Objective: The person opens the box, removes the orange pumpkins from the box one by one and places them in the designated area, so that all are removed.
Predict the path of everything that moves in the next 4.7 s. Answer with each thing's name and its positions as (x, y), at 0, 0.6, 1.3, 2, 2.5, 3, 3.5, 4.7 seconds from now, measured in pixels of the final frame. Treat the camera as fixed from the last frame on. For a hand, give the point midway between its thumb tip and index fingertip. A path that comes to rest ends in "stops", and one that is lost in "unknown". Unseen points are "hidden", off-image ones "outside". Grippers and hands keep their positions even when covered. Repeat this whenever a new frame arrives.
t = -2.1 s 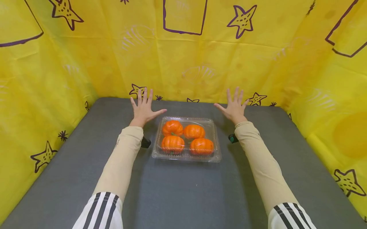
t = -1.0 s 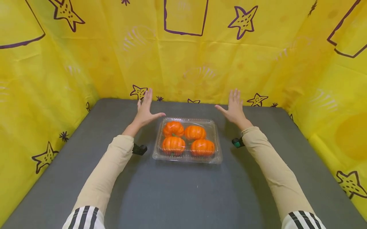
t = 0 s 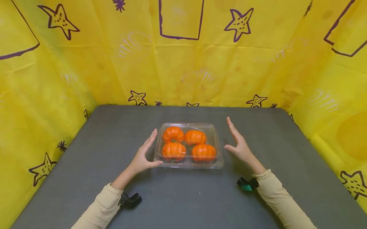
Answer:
clear plastic clamshell box: (189, 146) (189, 146) (188, 146) (189, 146) (189, 146) (189, 146) (189, 145) (190, 136)
left hand: (156, 148) (158, 153) (159, 154) (160, 155) (159, 155) (157, 155) (156, 154) (160, 157)
right hand: (226, 133) (218, 151) (215, 157) (216, 156) (216, 156) (215, 156) (216, 155) (220, 118)

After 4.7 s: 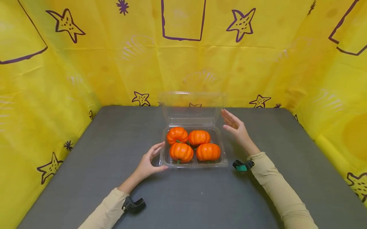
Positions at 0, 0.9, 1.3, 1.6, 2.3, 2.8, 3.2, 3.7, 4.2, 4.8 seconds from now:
right hand: (222, 118) (218, 114) (215, 119) (215, 119) (215, 121) (222, 120) (226, 129) (221, 138) (212, 147) (211, 153)

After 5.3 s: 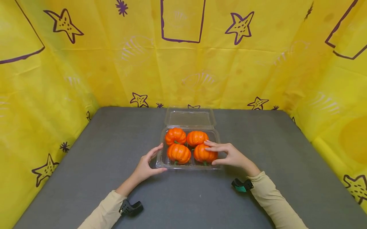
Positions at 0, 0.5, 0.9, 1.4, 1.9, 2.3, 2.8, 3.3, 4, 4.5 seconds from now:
right hand: (207, 159) (208, 154) (208, 158) (208, 157) (210, 155) (211, 151) (210, 155) (211, 154) (214, 153) (213, 150)

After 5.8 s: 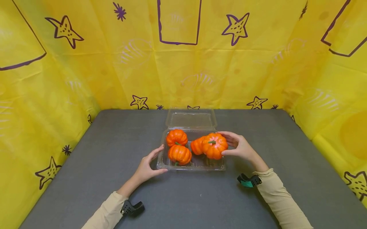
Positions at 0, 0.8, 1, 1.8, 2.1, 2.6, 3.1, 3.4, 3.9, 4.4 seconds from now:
small orange pumpkin: (214, 146) (217, 141) (217, 141) (221, 137) (222, 138) (225, 137) (229, 135) (232, 135) (232, 138) (234, 139)
right hand: (218, 144) (221, 139) (221, 138) (227, 136) (228, 137) (229, 134) (234, 133) (236, 134) (236, 138) (237, 139)

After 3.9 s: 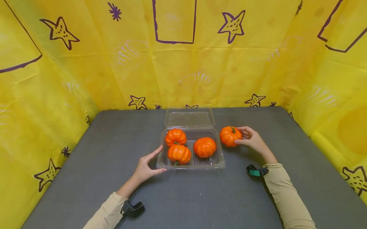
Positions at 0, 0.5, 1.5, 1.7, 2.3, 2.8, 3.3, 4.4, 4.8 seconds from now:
right hand: (235, 136) (235, 137) (237, 132) (235, 128) (215, 137) (208, 145) (204, 149) (203, 141) (203, 141)

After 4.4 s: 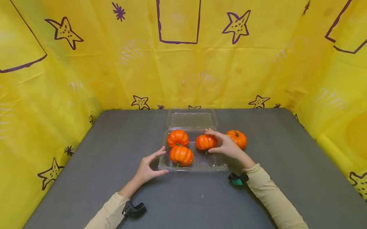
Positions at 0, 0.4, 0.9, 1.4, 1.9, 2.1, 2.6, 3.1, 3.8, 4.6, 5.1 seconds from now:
small orange pumpkin: (206, 142) (206, 142) (204, 148) (204, 146) (203, 145) (202, 146) (205, 145) (210, 146) (232, 137) (255, 130) (261, 135)
right hand: (205, 143) (205, 142) (205, 145) (203, 147) (204, 148) (204, 147) (208, 147) (213, 148) (236, 135) (261, 128) (266, 133)

